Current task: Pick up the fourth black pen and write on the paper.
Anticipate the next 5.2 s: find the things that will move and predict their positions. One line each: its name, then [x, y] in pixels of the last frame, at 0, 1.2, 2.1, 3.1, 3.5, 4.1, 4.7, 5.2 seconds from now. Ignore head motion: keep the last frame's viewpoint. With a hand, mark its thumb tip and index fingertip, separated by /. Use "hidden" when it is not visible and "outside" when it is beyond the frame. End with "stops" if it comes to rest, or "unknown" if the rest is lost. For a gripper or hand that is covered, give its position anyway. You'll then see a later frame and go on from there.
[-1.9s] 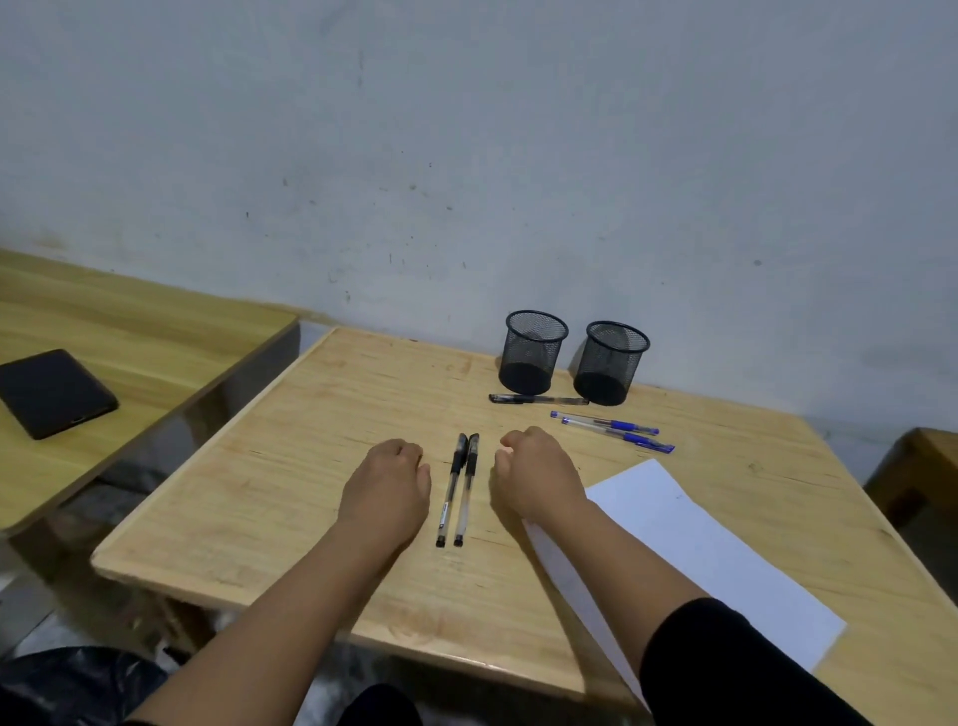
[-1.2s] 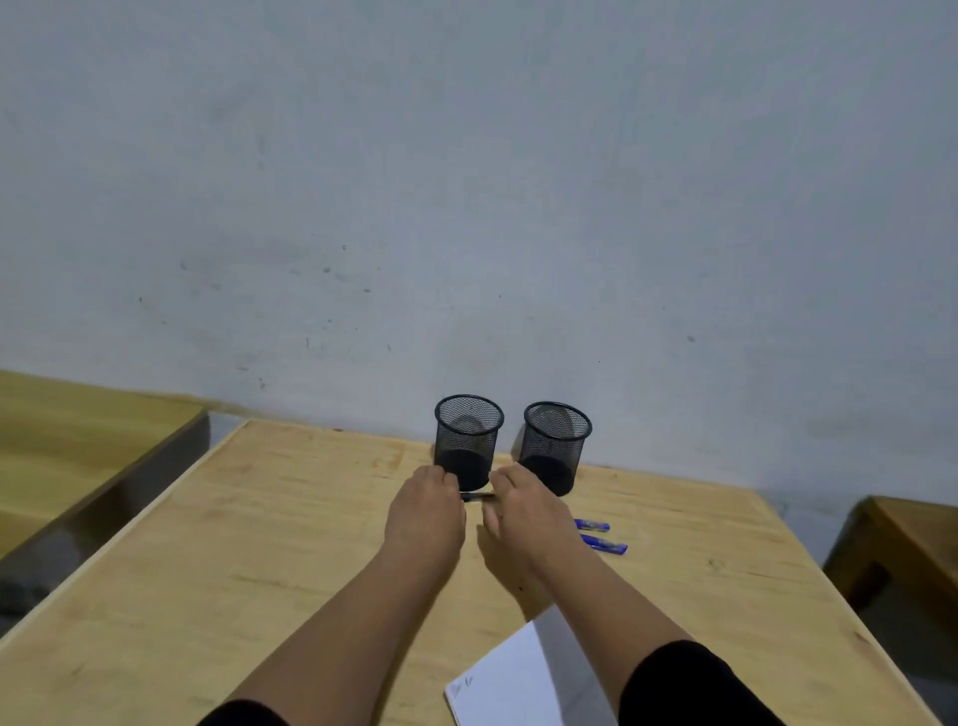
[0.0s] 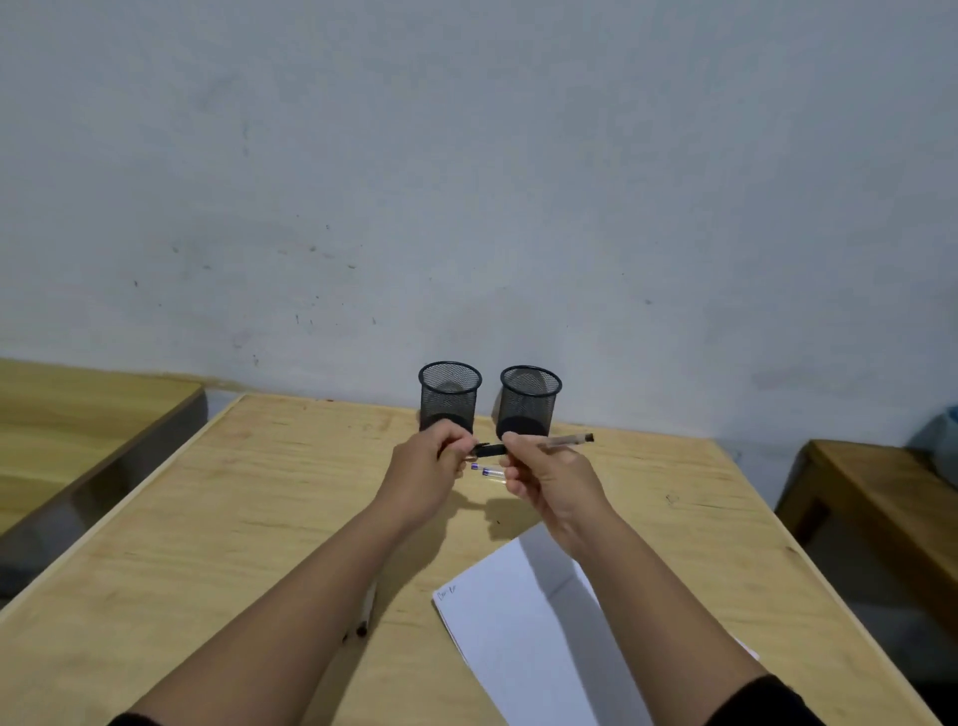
black gel pen: [524, 445] [577, 563] [518, 535] [518, 538] [527, 534] [604, 521] [578, 502] [571, 503]
black pen cap: [467, 451] [472, 563] [477, 527] [477, 527] [477, 527] [482, 523] [500, 510] [501, 509]
left hand: [467, 438]/[475, 451] [473, 547]/[476, 538] [451, 605]/[444, 584] [452, 601]/[442, 579] [452, 601]/[442, 581] [474, 518]/[473, 504] [489, 505]/[494, 502] [496, 502]/[503, 503]
right hand: [501, 441]/[503, 445] [527, 545]/[518, 561] [476, 561]/[475, 581] [476, 562]/[473, 581] [482, 556]/[477, 573] [565, 509]/[553, 518] [547, 497]/[547, 508] [543, 497]/[547, 504]

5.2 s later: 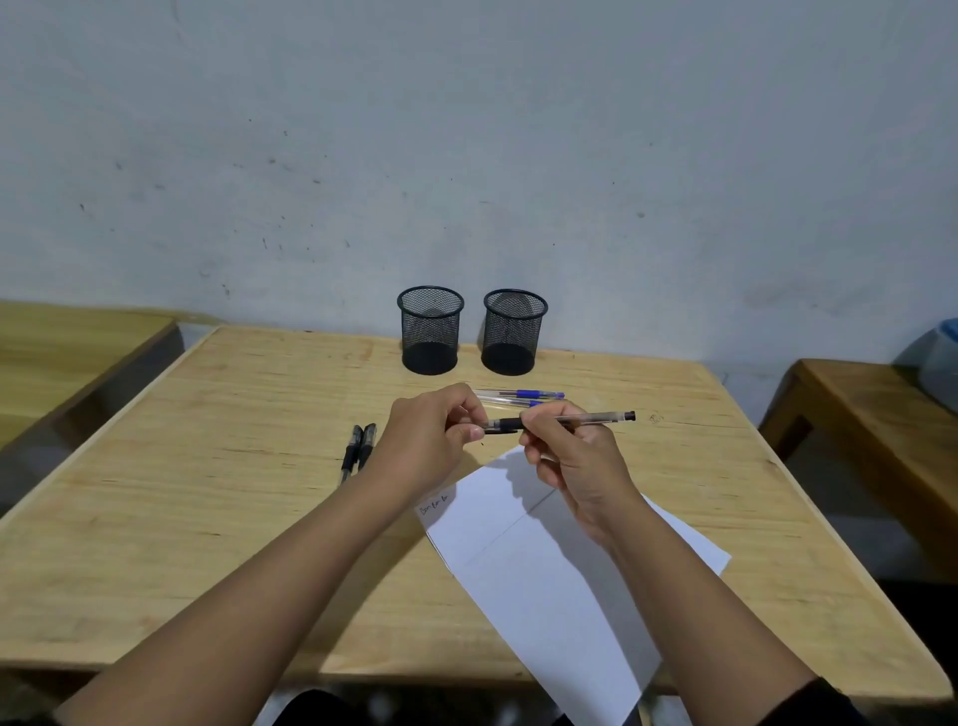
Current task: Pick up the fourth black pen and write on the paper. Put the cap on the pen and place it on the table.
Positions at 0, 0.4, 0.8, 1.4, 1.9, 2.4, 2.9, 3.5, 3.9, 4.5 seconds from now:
black gel pen: [554, 421] [485, 447] [435, 462] [384, 487] [378, 478] stops
blue gel pen: [512, 401] [512, 401] [512, 401] [512, 401] [512, 401] [512, 401] [512, 401] [539, 400] [559, 361] [498, 379]
black pen cap: [482, 428] [447, 386] [428, 393] [389, 434] [383, 439] stops
blue pen cap: [552, 418] [552, 418] [552, 418] [552, 418] [552, 418] [552, 418] [568, 392] [586, 364] [596, 347] [453, 354]
left hand: [477, 422]/[484, 422] [438, 380]/[457, 368] [409, 382]/[414, 358] [316, 463]/[319, 445] [317, 463]/[321, 445] [409, 406]/[400, 389] [509, 403]/[508, 390] [509, 402]/[519, 392] [528, 376]/[536, 375] [460, 343]/[465, 346]
right hand: [524, 415]/[528, 421] [492, 461]/[490, 459] [423, 440]/[430, 419] [377, 463]/[384, 461] [389, 447]/[392, 457] [443, 418]/[457, 387] [554, 401]/[559, 382] [570, 408]/[560, 400] [553, 362]/[553, 364] [517, 390]/[508, 390]

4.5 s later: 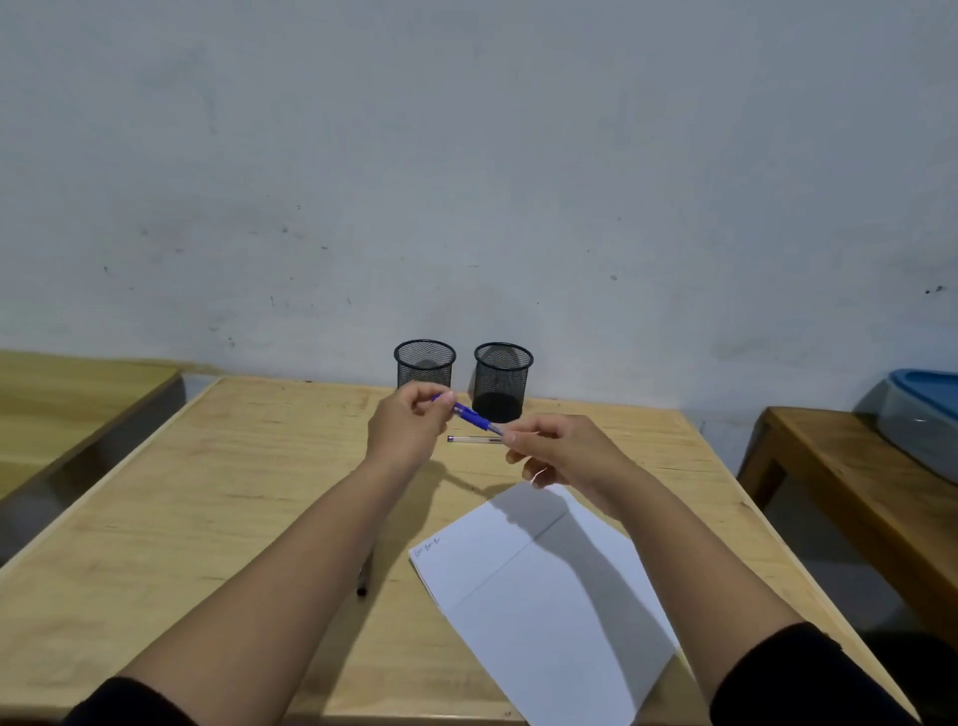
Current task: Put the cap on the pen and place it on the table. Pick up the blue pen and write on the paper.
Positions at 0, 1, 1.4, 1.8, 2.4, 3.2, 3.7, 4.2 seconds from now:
blue gel pen: [486, 425] [612, 446] [582, 483] [554, 497] [494, 496] [487, 502] [488, 502] [510, 492]
blue pen cap: [446, 403] [425, 454] [452, 495] [450, 495] [441, 498] stops
left hand: [452, 393]/[457, 395] [416, 452]/[419, 453] [444, 489]/[449, 488] [445, 512]/[447, 508] [444, 566]/[429, 543] stops
right hand: [504, 435]/[496, 436] [570, 434]/[567, 441] [543, 466]/[530, 465] [507, 501]/[498, 490] [460, 523]/[456, 536] [451, 534]/[450, 540] [454, 528]/[452, 539] [470, 513]/[464, 520]

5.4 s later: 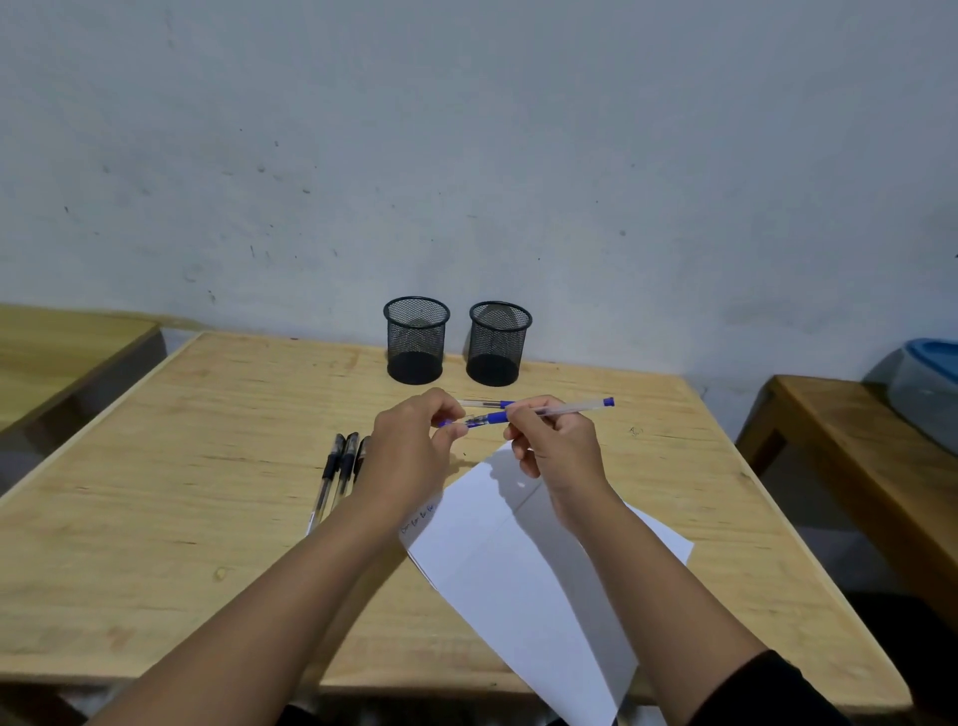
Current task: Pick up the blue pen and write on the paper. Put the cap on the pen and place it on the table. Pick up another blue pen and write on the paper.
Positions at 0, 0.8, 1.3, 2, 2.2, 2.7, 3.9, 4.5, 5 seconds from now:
blue gel pen: [536, 413] [457, 423] [423, 472] [417, 447] [418, 451] [421, 464] stops
blue gel pen: [491, 403] [491, 403] [491, 403] [491, 403] [491, 403] [491, 403] [510, 395] [529, 389] [496, 412]
blue pen cap: [464, 424] [397, 394] [419, 387] [439, 409] [438, 418] stops
blue pen cap: [532, 406] [532, 406] [532, 406] [532, 406] [532, 406] [532, 406] [544, 395] [544, 336] [456, 391]
left hand: [462, 419]/[464, 418] [400, 389]/[415, 384] [422, 374]/[428, 355] [315, 439]/[314, 425] [315, 439]/[315, 424] [337, 409]/[333, 395] [492, 390]/[498, 387] [521, 333]/[519, 307] [447, 372]/[455, 373]
right hand: [510, 408]/[505, 415] [498, 427]/[494, 431] [429, 437]/[435, 417] [433, 431]/[440, 428] [430, 438]/[437, 435] [456, 411]/[463, 399] [542, 392]/[539, 392] [539, 354]/[524, 361] [504, 419]/[497, 411]

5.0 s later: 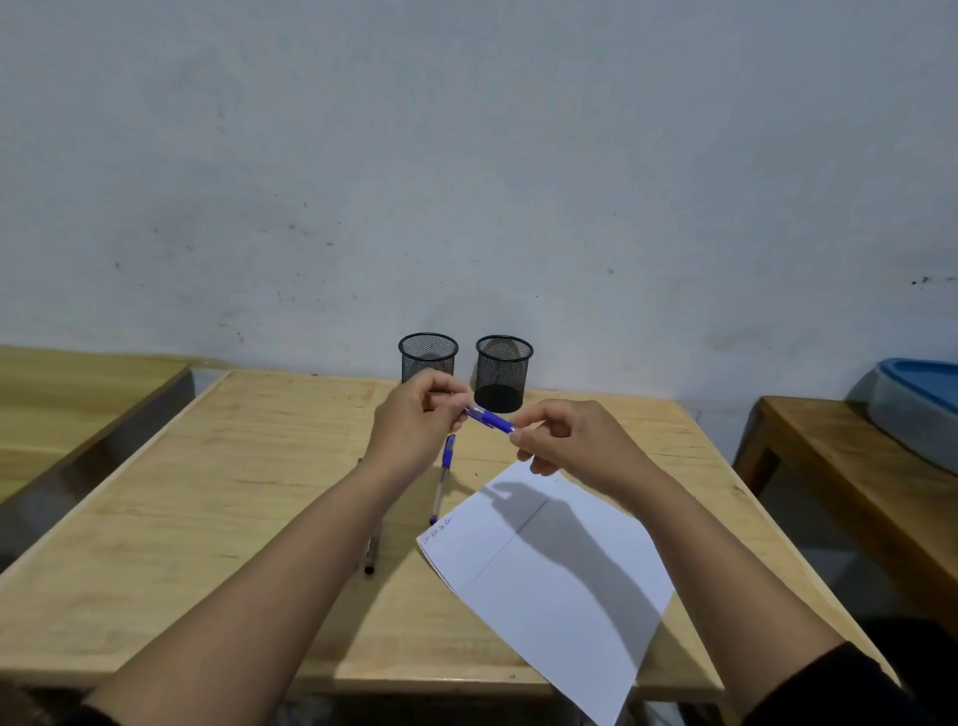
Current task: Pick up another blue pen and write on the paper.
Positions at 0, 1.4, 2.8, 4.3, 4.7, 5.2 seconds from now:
blue gel pen: [506, 428] [568, 470] [503, 484] [542, 467] [553, 463] [503, 445]
blue pen cap: [470, 410] [425, 494] [415, 492] [415, 492] [424, 487] [423, 450]
left hand: [461, 395]/[469, 394] [420, 466]/[429, 471] [459, 548]/[449, 524] [414, 492]/[421, 476] [415, 481]/[419, 481] [416, 445]/[426, 438]
right hand: [513, 434]/[506, 428] [526, 461]/[518, 471] [469, 516]/[466, 524] [493, 476]/[489, 474] [515, 453]/[501, 456] [467, 442]/[468, 446]

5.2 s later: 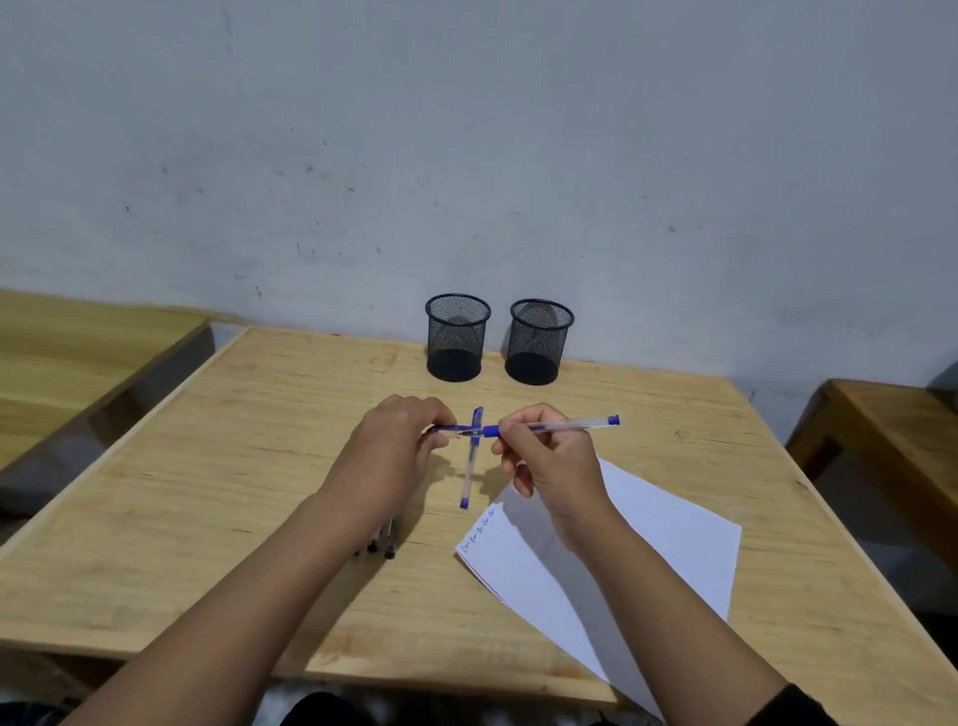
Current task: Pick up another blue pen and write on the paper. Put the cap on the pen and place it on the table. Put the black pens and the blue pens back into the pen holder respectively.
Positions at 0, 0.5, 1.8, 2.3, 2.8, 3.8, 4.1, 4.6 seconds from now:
black gel pen: [392, 531] [392, 531] [392, 531] [392, 531] [398, 498] [408, 439] [412, 440] [403, 420]
blue gel pen: [472, 458] [472, 458] [472, 458] [472, 458] [472, 458] [473, 433] [470, 434] [454, 423]
blue gel pen: [539, 427] [553, 435] [497, 458] [494, 463] [493, 458] [483, 439] [481, 442] [470, 432]
pair of black gel pens: [381, 459] [381, 459] [381, 459] [381, 459] [386, 449] [396, 430] [399, 432] [386, 415]
black pen cap: [407, 444] [407, 444] [407, 444] [407, 444] [410, 436] [418, 422] [424, 424] [419, 393]
blue pen cap: [477, 418] [477, 418] [477, 418] [477, 418] [477, 418] [465, 414] [463, 416] [442, 408]
blue pen cap: [451, 430] [480, 444] [500, 404] [498, 419] [504, 424] [479, 425] [475, 429] [460, 419]
left hand: [442, 424]/[453, 416] [453, 443]/[483, 438] [448, 459]/[467, 440] [447, 467]/[459, 452] [419, 463]/[407, 435] [404, 447]/[399, 409] [408, 452]/[399, 409] [406, 433]/[402, 392]
right hand: [500, 424]/[501, 429] [508, 433]/[508, 444] [493, 443]/[500, 441] [492, 447]/[496, 446] [488, 442]/[491, 425] [473, 439]/[492, 410] [470, 443]/[476, 433] [463, 436]/[470, 415]

